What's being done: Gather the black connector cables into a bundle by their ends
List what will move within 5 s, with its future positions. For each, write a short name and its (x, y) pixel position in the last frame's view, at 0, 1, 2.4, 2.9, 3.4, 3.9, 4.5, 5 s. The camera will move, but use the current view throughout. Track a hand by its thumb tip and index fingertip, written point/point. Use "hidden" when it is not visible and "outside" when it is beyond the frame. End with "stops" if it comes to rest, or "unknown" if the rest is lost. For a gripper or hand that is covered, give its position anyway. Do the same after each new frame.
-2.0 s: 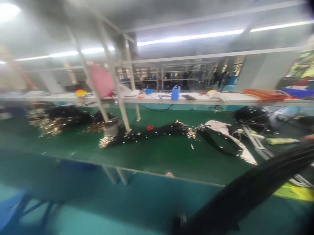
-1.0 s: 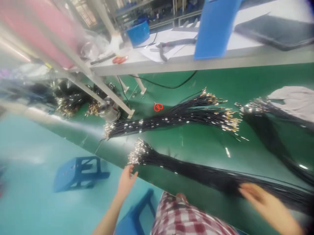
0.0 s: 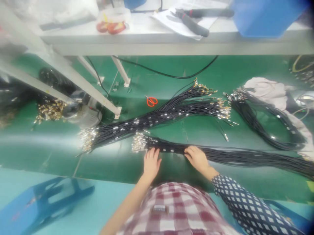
long bundle of black connector cables: (223, 156) (212, 156) stops
small bunch of black connector cables: hidden hidden (162, 170) (146, 190) (143, 192) (155, 187) (156, 186) (140, 190)
left hand: (158, 158)/(160, 152) (171, 158)/(171, 161) (160, 168)/(165, 167) (135, 172)/(138, 172) (138, 171)/(141, 168) (156, 166)/(159, 163) (148, 160)/(154, 159) (124, 171)/(126, 183)
right hand: (186, 153)/(185, 153) (207, 182)/(207, 185) (166, 184)/(164, 185) (169, 167)/(169, 168) (157, 169)/(160, 172) (163, 176)/(168, 178) (168, 178)/(170, 182) (170, 161)/(172, 164)

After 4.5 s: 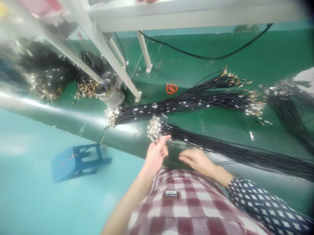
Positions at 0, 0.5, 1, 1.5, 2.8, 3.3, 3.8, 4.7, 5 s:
small bunch of black connector cables: (168, 160) (153, 161) (155, 164) (160, 161) (162, 158) (166, 155) (169, 160) (157, 156) (158, 161)
left hand: (165, 136)/(169, 138) (141, 143)/(142, 153) (147, 140)/(150, 139) (161, 141)/(164, 138) (151, 136)/(154, 150) (169, 131)/(170, 131) (171, 135)/(175, 137) (143, 137)/(149, 153) (149, 140)/(151, 143)
right hand: (180, 157)/(181, 162) (183, 145)/(184, 148) (179, 153)/(181, 156) (183, 157)/(185, 160) (180, 127)/(181, 128) (190, 150)/(190, 158) (183, 155)/(185, 159) (191, 149)/(194, 151) (177, 136)/(178, 137)

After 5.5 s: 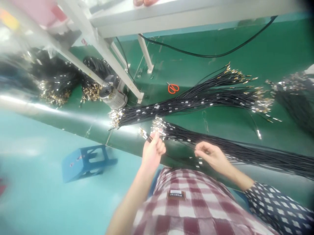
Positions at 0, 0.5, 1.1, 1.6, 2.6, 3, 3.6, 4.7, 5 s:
small bunch of black connector cables: (164, 159) (168, 159) (167, 159) (161, 162) (175, 163) (175, 161) (168, 157) (174, 161) (172, 160)
left hand: (161, 132)/(163, 133) (168, 133)/(173, 136) (156, 136)/(166, 149) (151, 142)/(154, 143) (182, 145)/(182, 141) (174, 137)/(181, 144) (150, 140)/(153, 155) (175, 139)/(176, 138) (168, 136)/(172, 134)
right hand: (195, 151)/(197, 154) (190, 154)/(191, 154) (182, 155)/(183, 159) (185, 139)/(188, 140) (197, 160)/(200, 163) (185, 158)/(185, 154) (182, 156)/(185, 163) (186, 151)/(187, 153) (184, 156)/(185, 159)

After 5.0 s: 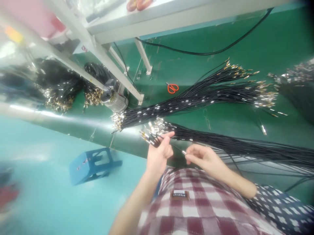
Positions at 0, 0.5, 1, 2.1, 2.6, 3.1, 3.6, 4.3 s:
small bunch of black connector cables: (174, 161) (162, 161) (164, 162) (174, 159) (165, 161) (165, 161) (164, 157) (166, 156)
left hand: (168, 137)/(172, 134) (150, 141)/(159, 146) (154, 143)/(156, 147) (171, 136)/(178, 138) (145, 143)/(145, 158) (151, 141)/(151, 153) (161, 132)/(165, 131) (163, 133)/(165, 134)
right hand: (186, 156)/(187, 159) (181, 153)/(182, 156) (185, 135)/(185, 137) (188, 163)/(190, 166) (186, 137)/(186, 135) (186, 133)/(185, 134) (193, 154)/(191, 158) (193, 157)/(189, 160)

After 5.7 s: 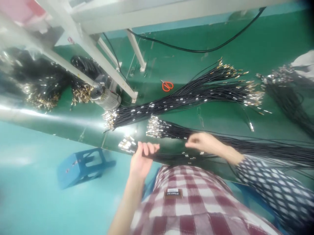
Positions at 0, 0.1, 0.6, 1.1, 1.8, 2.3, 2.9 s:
left hand: (143, 140)/(148, 152) (142, 141)/(145, 156) (153, 139)/(156, 137) (159, 132)/(165, 132) (165, 148)/(172, 161) (168, 155)/(176, 173) (166, 159)/(171, 175)
right hand: (189, 151)/(193, 152) (181, 142)/(185, 143) (187, 153)/(190, 158) (188, 160)/(191, 166) (179, 151)/(177, 151) (157, 150)/(163, 147) (165, 144)/(170, 146)

